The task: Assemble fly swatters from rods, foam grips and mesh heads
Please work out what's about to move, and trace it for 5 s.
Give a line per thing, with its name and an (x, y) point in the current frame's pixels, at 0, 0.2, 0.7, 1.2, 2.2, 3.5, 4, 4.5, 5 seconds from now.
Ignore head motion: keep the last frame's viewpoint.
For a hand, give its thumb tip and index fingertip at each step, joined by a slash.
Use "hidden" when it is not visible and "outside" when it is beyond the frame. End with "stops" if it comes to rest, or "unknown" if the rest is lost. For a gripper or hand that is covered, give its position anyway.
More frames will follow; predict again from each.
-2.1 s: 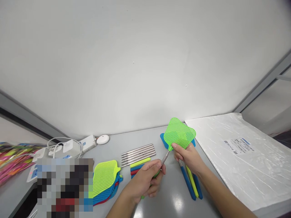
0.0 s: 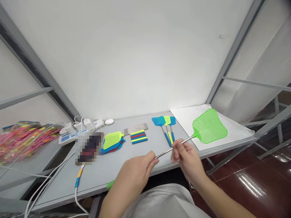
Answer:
green fly swatter: (175, 147) (172, 147) (179, 146) (163, 155) (178, 150) (178, 143) (180, 143) (181, 144) (189, 145)
left hand: (155, 160)/(149, 169) (143, 163)/(138, 174) (148, 165)/(152, 163) (148, 155)/(146, 171) (134, 154)/(128, 171) (115, 150)/(115, 168) (101, 152)/(106, 163) (81, 161)/(88, 169) (110, 156)/(116, 165)
right hand: (178, 141)/(174, 146) (189, 135)/(184, 139) (175, 143)/(169, 147) (164, 151)/(158, 158) (172, 147)/(167, 152) (181, 138)/(176, 142) (182, 139)/(180, 139) (187, 137)/(184, 141) (178, 144)/(176, 146)

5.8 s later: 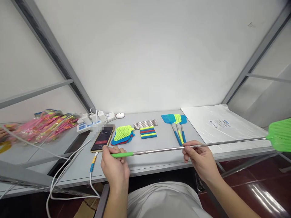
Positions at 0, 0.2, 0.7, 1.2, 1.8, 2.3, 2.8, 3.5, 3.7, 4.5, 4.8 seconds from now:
green fly swatter: (202, 145) (206, 144) (210, 153) (197, 145) (207, 156) (189, 140) (179, 137) (185, 130) (177, 123) (174, 127) (175, 127)
left hand: (109, 145)/(114, 155) (118, 146)/(123, 156) (126, 146)/(135, 156) (113, 144)/(118, 155) (131, 143)/(140, 152) (128, 141)/(132, 148) (144, 144)/(152, 156) (178, 143)/(176, 153) (180, 133)/(177, 143) stops
right hand: (186, 147)/(184, 146) (182, 148)/(181, 147) (177, 156)/(176, 152) (190, 145)/(189, 144) (175, 158)/(172, 154) (210, 131)/(199, 130) (183, 131)/(178, 135) (185, 120)/(181, 123) (178, 124)/(175, 124) (186, 130)/(184, 133) (185, 129)/(184, 133)

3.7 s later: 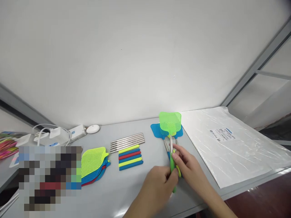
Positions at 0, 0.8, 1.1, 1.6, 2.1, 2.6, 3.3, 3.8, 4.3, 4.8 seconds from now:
telescopic metal rod: (127, 137) (127, 137) (127, 137) (127, 137) (127, 137) (127, 137) (130, 139) (133, 153) (140, 161) (152, 163)
yellow-green foam grip: (130, 162) (130, 162) (130, 162) (130, 162) (130, 162) (130, 162) (130, 162) (130, 162) (128, 170) (140, 170)
left hand: (177, 169)/(174, 190) (176, 160)/(172, 174) (176, 159)/(172, 170) (172, 166)/(168, 175) (144, 190)/(142, 202) (112, 196)/(118, 185) (120, 192)/(123, 173) (117, 192)/(124, 177) (117, 192)/(123, 176) (122, 188)/(124, 167)
right hand: (174, 153)/(170, 148) (184, 153)/(181, 156) (183, 153)/(181, 156) (186, 152)/(183, 155) (183, 167)/(180, 164) (126, 152)/(127, 153) (119, 142)/(121, 144) (121, 157)/(124, 157) (127, 166)/(130, 168) (138, 176)/(138, 169)

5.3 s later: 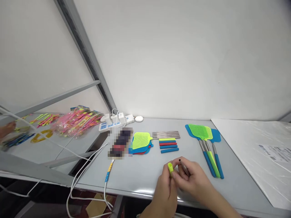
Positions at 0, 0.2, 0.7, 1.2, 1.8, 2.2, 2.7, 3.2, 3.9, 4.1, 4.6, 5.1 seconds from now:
telescopic metal rod: (185, 168) (194, 159) (192, 160) (188, 163) (173, 163) (170, 164) (171, 165) (168, 163) (137, 152) (126, 155) (127, 156) (130, 154)
yellow-green foam grip: (171, 169) (170, 170) (173, 172) (172, 175) (168, 173) (166, 176) hidden hidden (140, 164) (128, 166) (128, 165) (131, 165)
left hand: (177, 174)/(180, 166) (174, 172)/(176, 177) (179, 173)/(174, 182) (180, 176)/(177, 183) (177, 174)/(180, 174) (175, 174)/(180, 171) (175, 172)/(179, 171) (175, 171)/(177, 167) (143, 157)/(146, 168) (132, 157)/(133, 169) (132, 158)/(132, 169) (136, 159)/(136, 168)
right hand: (173, 172)/(173, 171) (184, 159)/(184, 168) (209, 140)/(209, 154) (184, 152)/(185, 166) (167, 154)/(167, 168) (164, 153)/(168, 168) (164, 155)/(167, 167) (160, 153)/(164, 166) (138, 136)/(142, 127) (134, 152)/(138, 129) (136, 150)/(136, 131) (135, 136)/(135, 137)

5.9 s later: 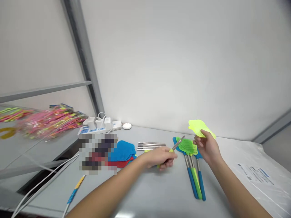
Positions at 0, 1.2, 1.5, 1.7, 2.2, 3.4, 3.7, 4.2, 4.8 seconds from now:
telescopic metal rod: (176, 145) (174, 162) (174, 162) (174, 162) (172, 164) (176, 168) (177, 170) (182, 160) (181, 154)
yellow-green foam grip: (165, 157) (166, 173) (165, 173) (165, 172) (162, 175) (167, 196) (160, 186) (152, 174) (144, 162)
yellow-green mesh swatter head: (201, 128) (194, 145) (193, 145) (194, 145) (190, 148) (186, 145) (188, 150) (209, 150) (223, 143)
left hand: (180, 156)/(171, 161) (176, 171)/(174, 181) (177, 170)/(175, 180) (176, 170)/(174, 180) (173, 166)/(171, 183) (179, 159)/(180, 168) (181, 166)/(182, 175) (178, 163)/(176, 170) (171, 158)/(168, 162)
right hand: (201, 130)/(201, 135) (193, 144)/(194, 149) (192, 144)/(191, 145) (192, 144)/(192, 147) (188, 149)/(187, 155) (180, 154)/(182, 161) (177, 159)/(176, 164) (187, 151)/(193, 160) (192, 146)/(196, 157)

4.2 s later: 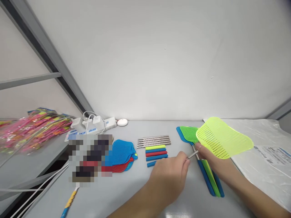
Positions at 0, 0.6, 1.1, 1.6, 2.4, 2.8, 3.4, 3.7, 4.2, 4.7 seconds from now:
telescopic metal rod: (191, 156) (188, 148) (193, 144) (189, 135) (206, 149) (193, 136) (205, 139) (212, 135) (220, 141) (226, 146)
yellow-green foam grip: (155, 179) (144, 165) (139, 150) (127, 137) (126, 140) (95, 137) (127, 144) (138, 144) (155, 145) (166, 146)
yellow-green mesh swatter head: (223, 139) (242, 128) (282, 133) (286, 127) outside outside hidden hidden hidden hidden
left hand: (187, 162)/(184, 169) (176, 155)/(174, 159) (170, 147)/(170, 150) (155, 138)/(158, 137) (166, 146)/(153, 149) (130, 131)/(126, 145) (164, 144)/(161, 145) (150, 136)/(148, 141) (153, 139)/(150, 150) (164, 140)/(159, 151)
right hand: (196, 144)/(204, 153) (201, 138)/(207, 150) (206, 135)/(214, 151) (217, 127)/(223, 144) (201, 142)/(212, 158) (221, 128)/(233, 144) (211, 129)/(221, 144) (220, 126)/(231, 142) (208, 133)/(215, 148) (201, 138)/(209, 154)

